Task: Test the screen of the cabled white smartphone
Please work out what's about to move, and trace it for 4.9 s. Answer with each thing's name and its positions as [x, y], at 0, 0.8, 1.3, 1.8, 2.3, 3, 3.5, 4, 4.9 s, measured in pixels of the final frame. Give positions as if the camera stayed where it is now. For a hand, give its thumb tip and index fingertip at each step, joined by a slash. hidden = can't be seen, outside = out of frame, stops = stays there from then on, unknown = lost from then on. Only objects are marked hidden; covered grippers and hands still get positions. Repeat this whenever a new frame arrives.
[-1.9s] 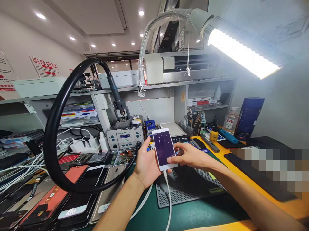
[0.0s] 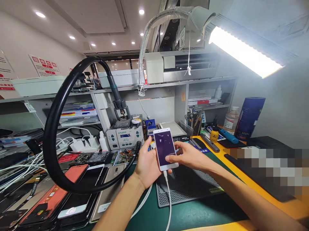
white smartphone with cable: [165, 149] [168, 150] [167, 150] [167, 150] [168, 150] [171, 153] [169, 152] [168, 151] [174, 153]
left hand: [153, 137]/[174, 143] [154, 138]/[177, 145] [154, 138]/[176, 146] [153, 138]/[175, 146] [154, 137]/[176, 145] [158, 138]/[182, 148] [155, 139]/[177, 147] [154, 138]/[176, 146] [161, 140]/[183, 150]
right hand: [166, 157]/[166, 151] [167, 146]/[169, 146] [163, 168]/[164, 159] [165, 172]/[165, 161] [167, 150]/[168, 145] [167, 141]/[172, 138] [160, 158]/[163, 145] [160, 160]/[162, 147] [164, 143]/[169, 141]

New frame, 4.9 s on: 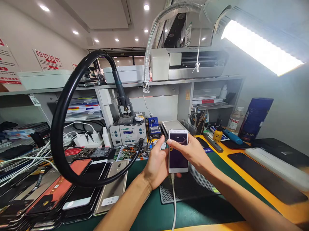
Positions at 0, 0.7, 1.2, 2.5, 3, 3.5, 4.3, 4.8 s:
right hand: [169, 140]/[173, 139] [177, 132]/[179, 132] [177, 132]/[179, 132] [169, 144]/[171, 141] [170, 145]/[171, 141] [175, 134]/[176, 137] [170, 141]/[172, 140] [170, 141]/[172, 139]

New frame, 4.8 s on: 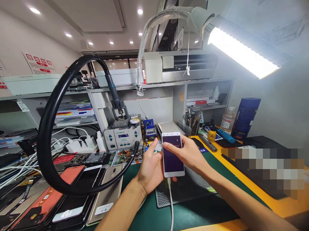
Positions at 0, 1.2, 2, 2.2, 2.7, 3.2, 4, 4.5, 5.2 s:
right hand: [164, 143]/[167, 141] [171, 138]/[174, 138] [165, 153]/[166, 144] [165, 151]/[166, 144] [173, 135]/[175, 136] [173, 137]/[174, 137] [173, 160]/[169, 154] [173, 140]/[173, 141] [172, 145]/[173, 144]

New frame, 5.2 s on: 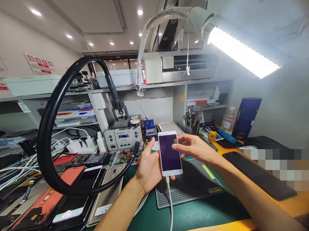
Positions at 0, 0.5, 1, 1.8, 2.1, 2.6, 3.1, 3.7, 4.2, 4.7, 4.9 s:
right hand: [172, 146]/[173, 144] [173, 164]/[169, 153] [173, 146]/[172, 142] [174, 139]/[174, 140] [167, 146]/[168, 144] [164, 152]/[165, 150] [163, 151]/[165, 150] [168, 136]/[169, 141] [173, 134]/[174, 143] [171, 138]/[174, 143] [172, 140]/[173, 144]

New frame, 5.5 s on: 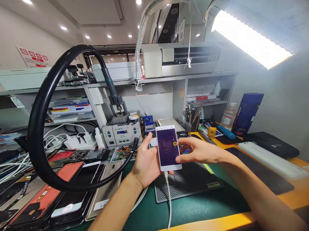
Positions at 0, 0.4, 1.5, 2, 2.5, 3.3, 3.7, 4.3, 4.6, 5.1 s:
white smartphone with cable: [168, 148] [168, 147] [168, 147] [168, 147] [169, 148] [170, 149] [171, 149] [170, 149] [166, 146] [163, 144]
left hand: [153, 134]/[178, 142] [153, 133]/[178, 142] [152, 134]/[176, 143] [153, 133]/[176, 144] [154, 133]/[178, 144] [155, 134]/[180, 145] [157, 134]/[181, 143] [156, 134]/[180, 147] [151, 132]/[175, 140] [148, 132]/[172, 139]
right hand: [177, 160]/[171, 152] [179, 167]/[172, 157] [176, 143]/[175, 140] [175, 140]/[176, 137] [176, 136]/[176, 135] [178, 131]/[180, 136] [179, 129]/[182, 136] [185, 122]/[183, 135] [182, 141]/[175, 129] [171, 158]/[162, 141]

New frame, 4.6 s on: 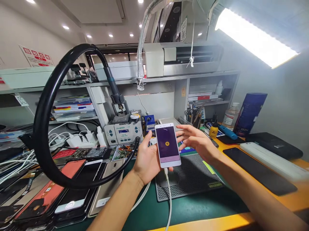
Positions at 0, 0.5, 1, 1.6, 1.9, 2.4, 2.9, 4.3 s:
left hand: [153, 132]/[177, 140] [150, 131]/[174, 139] [152, 132]/[175, 141] [159, 137]/[175, 145] [161, 138]/[178, 144] [159, 137]/[177, 146] stops
right hand: [184, 140]/[176, 129] [173, 157]/[164, 140] [177, 163]/[164, 142] [179, 165]/[164, 146] [178, 166]/[163, 144] [179, 165]/[162, 143] [178, 133]/[174, 137] [174, 142]/[168, 146]

